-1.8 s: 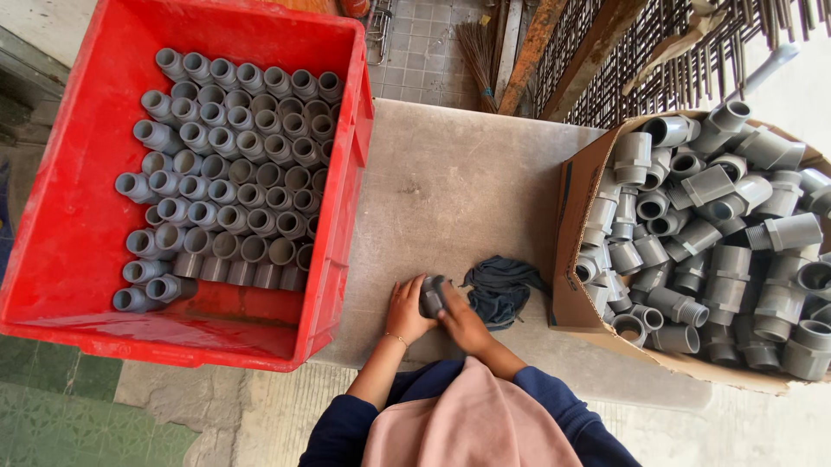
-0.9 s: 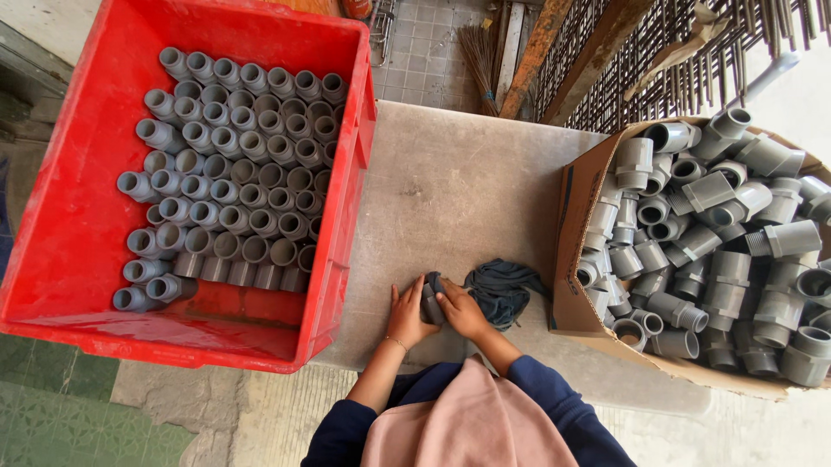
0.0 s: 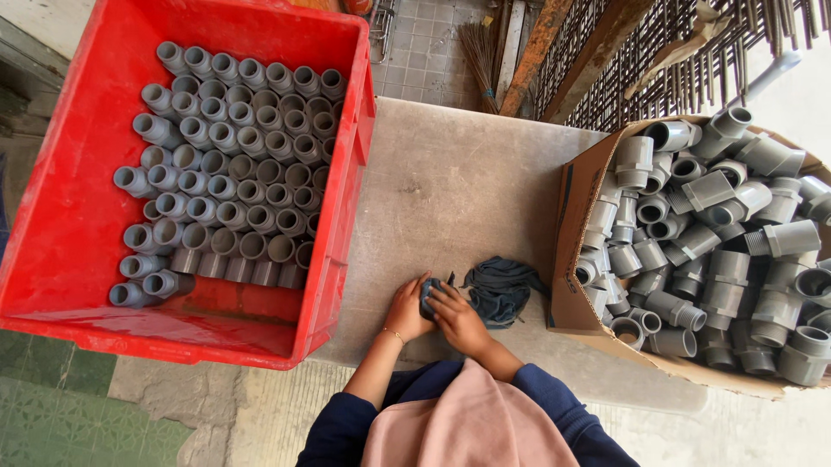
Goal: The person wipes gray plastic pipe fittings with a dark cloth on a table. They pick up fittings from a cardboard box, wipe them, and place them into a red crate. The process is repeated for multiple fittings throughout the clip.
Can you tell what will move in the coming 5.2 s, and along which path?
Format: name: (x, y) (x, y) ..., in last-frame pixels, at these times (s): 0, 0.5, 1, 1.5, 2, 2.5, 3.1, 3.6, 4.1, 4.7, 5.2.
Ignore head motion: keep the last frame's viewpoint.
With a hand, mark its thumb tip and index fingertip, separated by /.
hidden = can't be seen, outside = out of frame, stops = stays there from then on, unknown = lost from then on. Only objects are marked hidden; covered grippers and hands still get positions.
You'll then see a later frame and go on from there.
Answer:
small dark cloth: (434, 291) (437, 288) (447, 289) (443, 287) (444, 288) (438, 285) (443, 289) (438, 288) (445, 287) (442, 285) (451, 284)
right hand: (433, 314)/(423, 298) (433, 312)/(425, 296) (451, 298)/(446, 285) (439, 305)/(442, 281) (432, 318)/(434, 289) (440, 304)/(436, 283) (442, 300)/(438, 287) (435, 309)/(428, 296) (446, 297)/(443, 285) (443, 295)/(439, 283) (450, 296)/(448, 282)

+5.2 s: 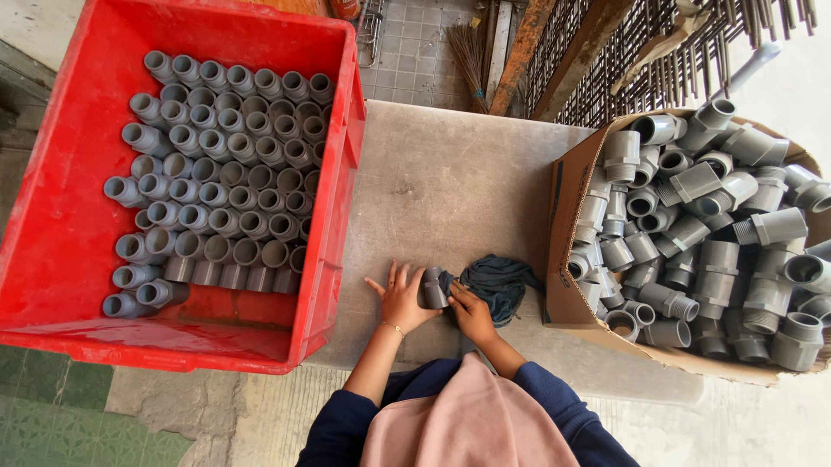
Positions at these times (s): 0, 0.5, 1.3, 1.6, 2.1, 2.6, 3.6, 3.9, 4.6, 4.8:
gray plastic pipe fitting: (432, 292) (426, 293) (423, 293) (429, 294) (402, 293) (263, 304) (162, 272) (157, 307) (189, 301) (188, 300)
small dark cloth: (447, 284) (433, 285) (430, 285) (442, 282) (448, 294) (468, 301) stops
left hand: (434, 312)/(423, 269) (429, 312)/(424, 264) (430, 313)/(418, 267) (432, 318)/(420, 274) (412, 317)/(384, 281) (290, 340)/(252, 280) (132, 323)/(137, 279) (146, 318)/(151, 296) (195, 330)/(204, 310) (206, 332)/(215, 313)
right hand: (446, 296)/(443, 282) (435, 306)/(429, 290) (426, 309)/(420, 293) (441, 289)/(436, 282) (446, 320)/(439, 307) (294, 338)/(274, 296) (171, 302)/(177, 269) (165, 325)/(154, 296) (195, 305)/(174, 288) (175, 298)/(162, 285)

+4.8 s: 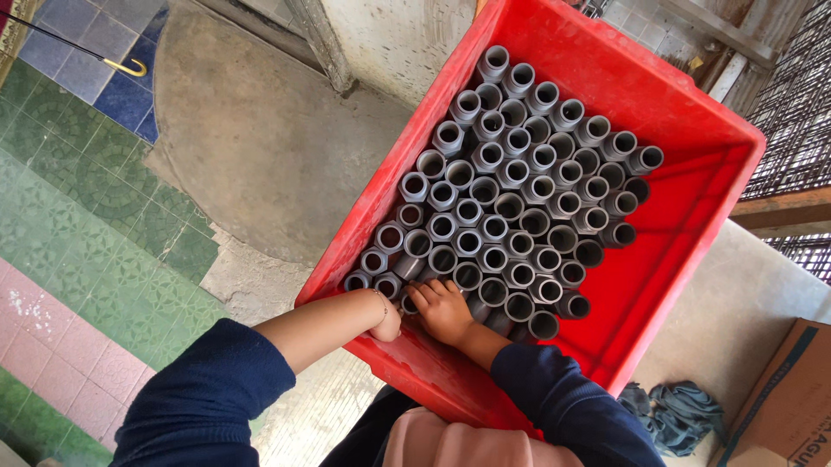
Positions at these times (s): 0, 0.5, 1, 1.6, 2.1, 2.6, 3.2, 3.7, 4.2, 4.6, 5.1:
left hand: (405, 332)/(404, 307) (398, 311)/(388, 286) (399, 283)/(396, 288) (397, 278)/(395, 282) (394, 284)/(395, 282) (387, 296)/(396, 272) (406, 286)/(403, 250) (546, 358)/(563, 313) outside outside outside
right hand: (415, 307)/(407, 288) (411, 313)/(408, 288) (411, 319)/(411, 289) (405, 321)/(409, 289) (411, 329)/(412, 282) (417, 326)/(418, 321) (445, 341)/(450, 342) (560, 373)/(559, 336) outside outside outside

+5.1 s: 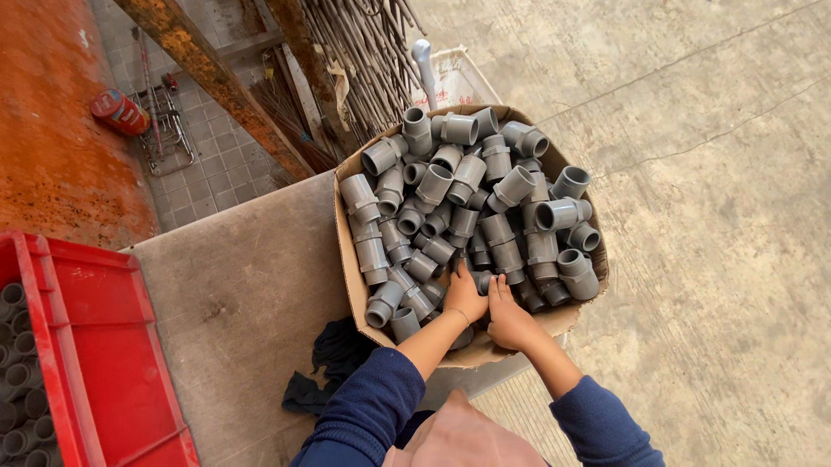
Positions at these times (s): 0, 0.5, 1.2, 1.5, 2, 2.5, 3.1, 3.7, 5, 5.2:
gray plastic pipe fitting: (480, 282) (435, 309) (255, 425) (269, 413) (267, 417) (262, 406) (265, 409) (262, 405) (265, 413) (262, 413)
small dark cloth: (303, 393) (303, 393) (301, 389) (277, 393) (273, 408) (269, 394) (280, 396) (285, 393) (286, 389) (267, 396)
left hand: (495, 286)/(461, 263) (433, 343)/(427, 271) (276, 439)/(240, 401) (289, 429)/(254, 392) (291, 430)/(257, 394) (278, 426)/(247, 385) (281, 427)/(248, 381) (283, 424)/(250, 387) (285, 425)/(246, 384) (286, 432)/(234, 390)
right hand: (498, 322)/(495, 281) (446, 343)/(431, 279) (309, 401)/(284, 389) (273, 401)/(265, 397) (279, 422)/(261, 404) (273, 405)/(257, 389) (281, 409)/(265, 389) (283, 404)/(271, 383) (291, 393)/(274, 384) (278, 402)/(255, 393)

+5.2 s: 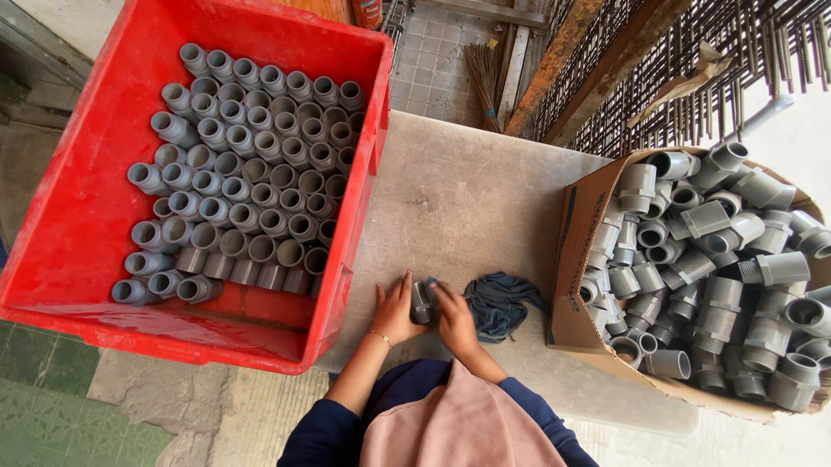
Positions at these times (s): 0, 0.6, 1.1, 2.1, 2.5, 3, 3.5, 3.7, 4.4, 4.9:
small dark cloth: (431, 292) (440, 307) (432, 298) (421, 300) (425, 297) (431, 302) (426, 300) (427, 298) (419, 305) (428, 308)
left hand: (427, 331)/(410, 269) (428, 328)/(416, 269) (425, 329)/(424, 284) (420, 328)/(416, 279) (417, 327)/(421, 281) (430, 328)/(426, 281) (421, 326)/(417, 281) (424, 327)/(420, 279) (416, 326)/(415, 279) (424, 325)/(425, 279)
right hand: (439, 303)/(430, 283) (443, 301)/(440, 288) (435, 299)/(436, 280) (428, 315)/(415, 287) (429, 305)/(424, 281) (442, 317)/(426, 287) (431, 323)/(416, 291) (440, 311)/(427, 281) (430, 323)/(416, 293) (438, 323)/(426, 290)

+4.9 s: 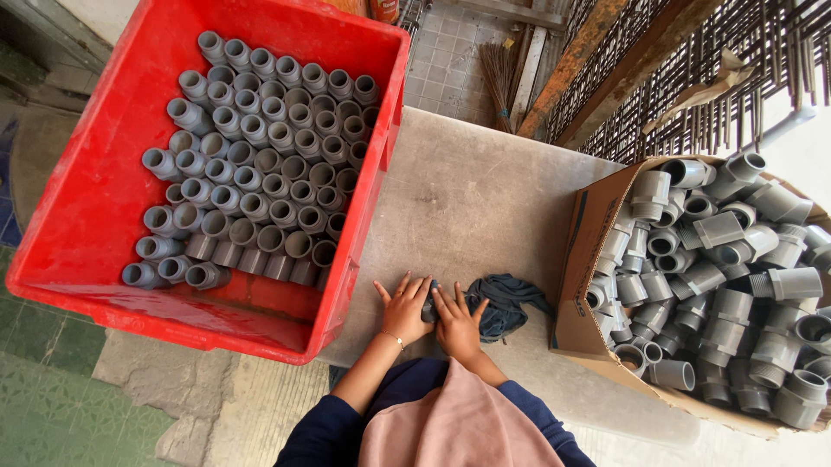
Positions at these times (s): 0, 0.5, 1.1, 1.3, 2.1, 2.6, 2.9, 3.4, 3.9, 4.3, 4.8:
small dark cloth: (434, 306) (435, 293) (435, 294) (425, 305) (423, 312) (424, 309) (439, 309) (426, 303) (445, 303) (425, 305) (447, 325)
left hand: (429, 323)/(432, 277) (424, 326)/(420, 281) (423, 333)/(418, 277) (419, 330)/(422, 279) (416, 329)/(418, 275) (418, 327)/(416, 274) (428, 333)/(420, 275) (423, 331)/(417, 279) (425, 332)/(417, 278) (418, 329)/(407, 272) (429, 311)/(418, 290)
right hand: (442, 322)/(432, 289) (440, 317)/(429, 290) (444, 316)/(430, 291) (429, 316)/(414, 300) (417, 329)/(412, 302) (428, 330)/(410, 305) (448, 322)/(436, 292) (434, 319)/(425, 288) (448, 318)/(432, 295) (431, 326)/(414, 302) (437, 328)/(438, 276)

